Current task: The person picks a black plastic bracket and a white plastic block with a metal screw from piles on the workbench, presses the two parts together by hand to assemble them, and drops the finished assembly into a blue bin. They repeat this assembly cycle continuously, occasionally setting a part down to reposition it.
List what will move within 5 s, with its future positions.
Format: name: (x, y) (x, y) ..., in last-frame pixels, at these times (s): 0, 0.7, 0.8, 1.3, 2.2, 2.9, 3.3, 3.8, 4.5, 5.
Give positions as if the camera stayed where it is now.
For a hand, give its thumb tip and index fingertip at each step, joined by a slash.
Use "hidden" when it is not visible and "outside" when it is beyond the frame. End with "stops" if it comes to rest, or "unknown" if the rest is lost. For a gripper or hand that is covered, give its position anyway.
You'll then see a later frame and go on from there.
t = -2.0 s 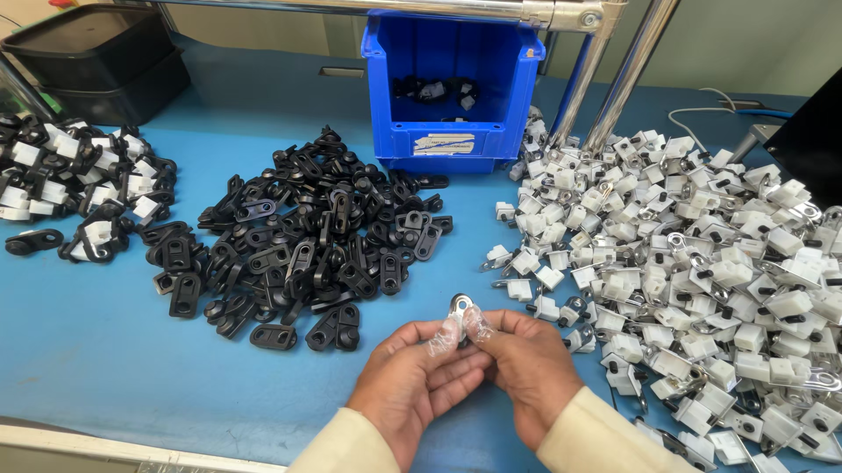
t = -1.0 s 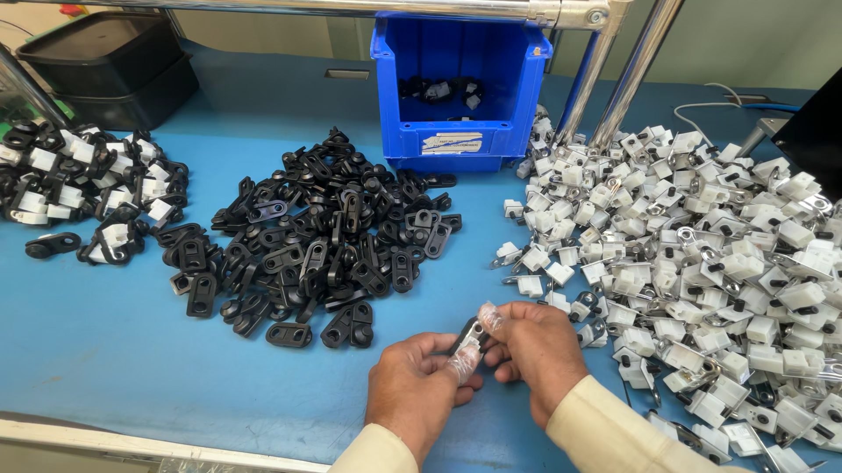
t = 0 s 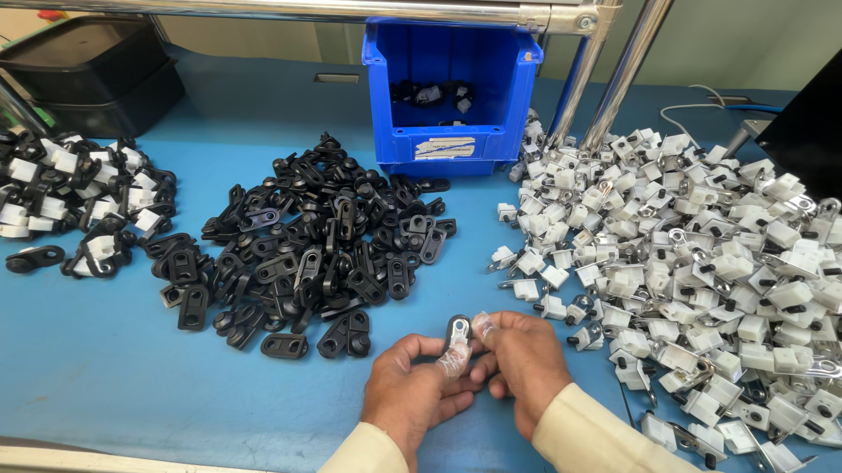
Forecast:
black bracket and white block assembly: (458, 340) (467, 340) (472, 340) (472, 365) hidden hidden hidden hidden hidden hidden
black plastic bracket: hidden hidden hidden hidden (406, 281) (428, 343) (428, 348) (426, 347) (438, 343) (447, 341)
white block with metal tab: (525, 289) (525, 289) (525, 289) (525, 289) hidden (499, 319) (475, 310) (458, 307) (475, 310) (476, 307)
left hand: (460, 344)/(458, 353) (466, 342)/(465, 350) (477, 367)/(451, 322) (447, 387)/(459, 368) (392, 306)/(402, 278) (422, 355)/(424, 327) (421, 341)/(433, 328) (413, 341)/(417, 322) (419, 340)/(425, 317) (429, 338)/(424, 318)
right hand: (480, 325)/(469, 335) (495, 338)/(480, 315) (492, 326)/(480, 317) (492, 355)/(480, 358) (502, 293)/(484, 273) (513, 334)/(488, 306) (484, 323)/(466, 295) (455, 312)/(454, 290) (470, 312)/(468, 285) (474, 312)/(480, 286)

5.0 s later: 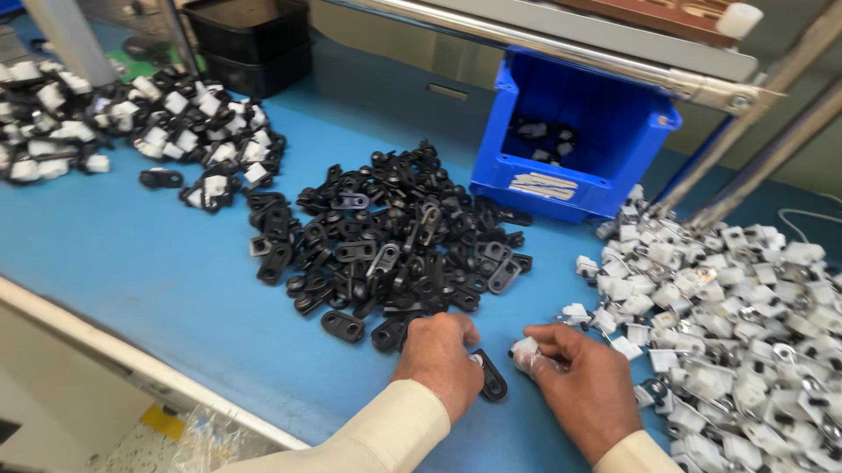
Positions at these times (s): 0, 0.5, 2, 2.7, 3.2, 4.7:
white block with metal tab: (525, 351) (515, 356) (498, 354) (495, 353) (501, 344) (481, 359)
left hand: (472, 366)/(470, 344) (485, 363)/(471, 348) (508, 382)/(473, 393) (472, 358)/(478, 362) (495, 361)/(493, 332) (487, 380)/(487, 347)
right hand: (522, 355)/(534, 331) (514, 365)/(521, 345) (506, 360)/(500, 340) (498, 357)/(492, 336) (513, 355)/(502, 321) (506, 376)/(503, 354)

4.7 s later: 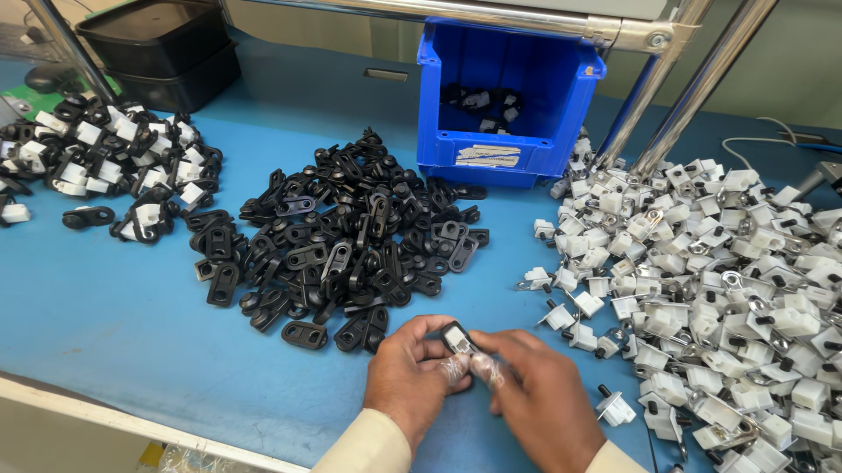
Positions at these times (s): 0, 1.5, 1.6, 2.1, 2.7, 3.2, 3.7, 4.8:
black plastic bracket: (457, 342) (451, 339) (451, 339) (474, 328) (471, 328) (468, 333) (480, 340) (483, 345)
white block with metal tab: (457, 339) (445, 330) (449, 334) (471, 332) (471, 327) (467, 332) (480, 343) (480, 347)
left hand: (466, 357)/(461, 326) (461, 343)/(445, 325) (470, 341)/(449, 331) (459, 334)/(471, 333) (458, 333)/(465, 336) (460, 332)/(461, 344) (480, 348)/(474, 355) (468, 338)/(471, 348)
right hand: (480, 351)/(476, 330) (476, 328)/(467, 346) (477, 332)/(470, 345) (490, 313)/(481, 334) (486, 326)/(473, 340) (490, 340)/(474, 340) (499, 311)/(490, 335) (512, 373)/(519, 322)

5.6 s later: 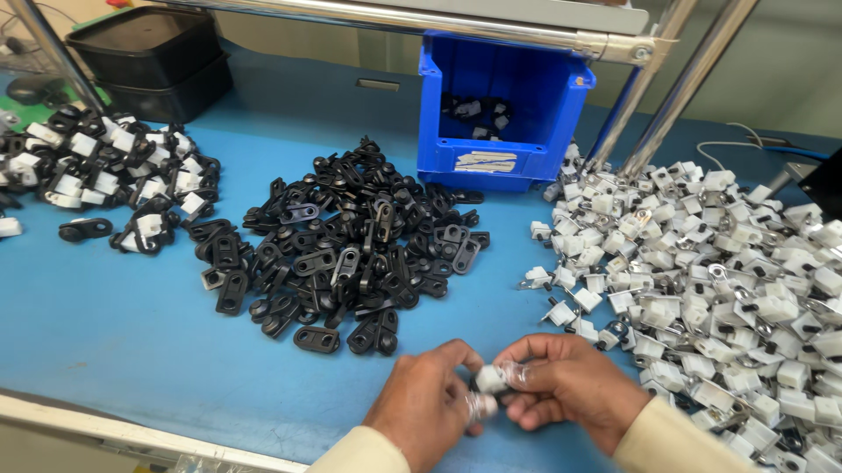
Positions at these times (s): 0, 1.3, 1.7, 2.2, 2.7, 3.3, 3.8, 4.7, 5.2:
black plastic bracket: hidden (479, 359) (480, 359) (480, 361) (482, 363) (487, 365) (503, 364) (488, 364) (495, 364)
white block with metal tab: (537, 277) (536, 272) (508, 298) (504, 322) (509, 336) (530, 342) (523, 337) (493, 353) (497, 344)
left hand: (468, 399)/(477, 378) (459, 365)/(458, 334) (477, 360)/(473, 338) (476, 355)/(460, 342) (478, 355)/(459, 345) (482, 355)/(463, 354) (490, 354)/(477, 355) (475, 346)/(474, 365) (480, 343)/(471, 355)
right hand: (507, 370)/(501, 376) (540, 264)/(536, 252) (512, 298)/(510, 276) (506, 329)/(499, 309) (506, 358)/(505, 327) (533, 351)/(547, 324) (522, 347)/(526, 328) (501, 373)/(498, 342) (501, 354)/(496, 325)

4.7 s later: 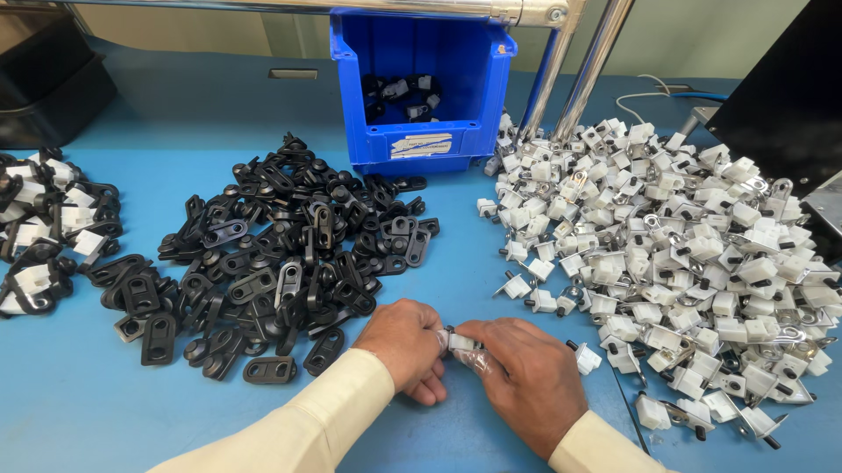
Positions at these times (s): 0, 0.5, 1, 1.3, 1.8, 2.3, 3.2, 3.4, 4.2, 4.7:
black plastic bracket: (458, 349) (464, 348) (455, 339) (461, 346) (458, 348) (456, 345) (458, 331) (449, 339) (460, 345) (467, 350)
white block with metal tab: (460, 342) (462, 331) (462, 323) (461, 323) (462, 324) (461, 325) (470, 327) (456, 333) (457, 340) (463, 344)
left hand: (442, 335)/(444, 354) (446, 331)/(440, 344) (472, 346)/(443, 368) (445, 347)/(449, 363) (459, 329)/(446, 359) (438, 326)/(438, 325) (472, 357)/(452, 305) (463, 350)/(449, 315) (464, 359)/(454, 316) (471, 362)/(464, 328)
right hand: (471, 357)/(464, 328) (468, 339)/(459, 311) (471, 324)/(454, 305) (467, 325)/(452, 306) (469, 330)/(458, 306) (465, 329)/(457, 309) (467, 326)/(465, 319) (467, 318)/(460, 330) (472, 335)/(470, 342) (479, 332)/(476, 339)

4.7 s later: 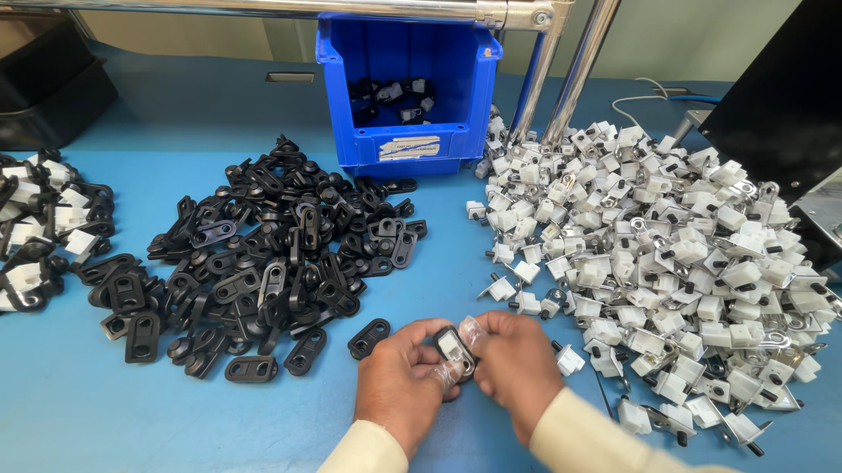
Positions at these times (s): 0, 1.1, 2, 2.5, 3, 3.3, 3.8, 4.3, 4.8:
black plastic bracket: (454, 352) (455, 352) (451, 349) (449, 340) (449, 336) (465, 336) (479, 321) (475, 335) (471, 348)
white block with metal tab: (450, 346) (450, 347) (447, 342) (447, 333) (446, 331) (465, 340) (479, 322) (474, 337) (471, 349)
left hand: (457, 364)/(452, 330) (468, 356)/(457, 329) (462, 354)/(449, 329) (461, 344)/(448, 322) (465, 337)/(446, 320) (475, 341)/(467, 334) (477, 324)/(472, 332) (476, 333)/(471, 344) (477, 348)/(468, 357)
right hand: (466, 334)/(463, 341) (482, 360)/(476, 353) (473, 331)/(465, 355) (480, 328)/(468, 349) (473, 335)/(467, 352) (486, 323)/(487, 331) (493, 319)/(480, 330) (496, 313)/(483, 338) (492, 317)/(486, 341)

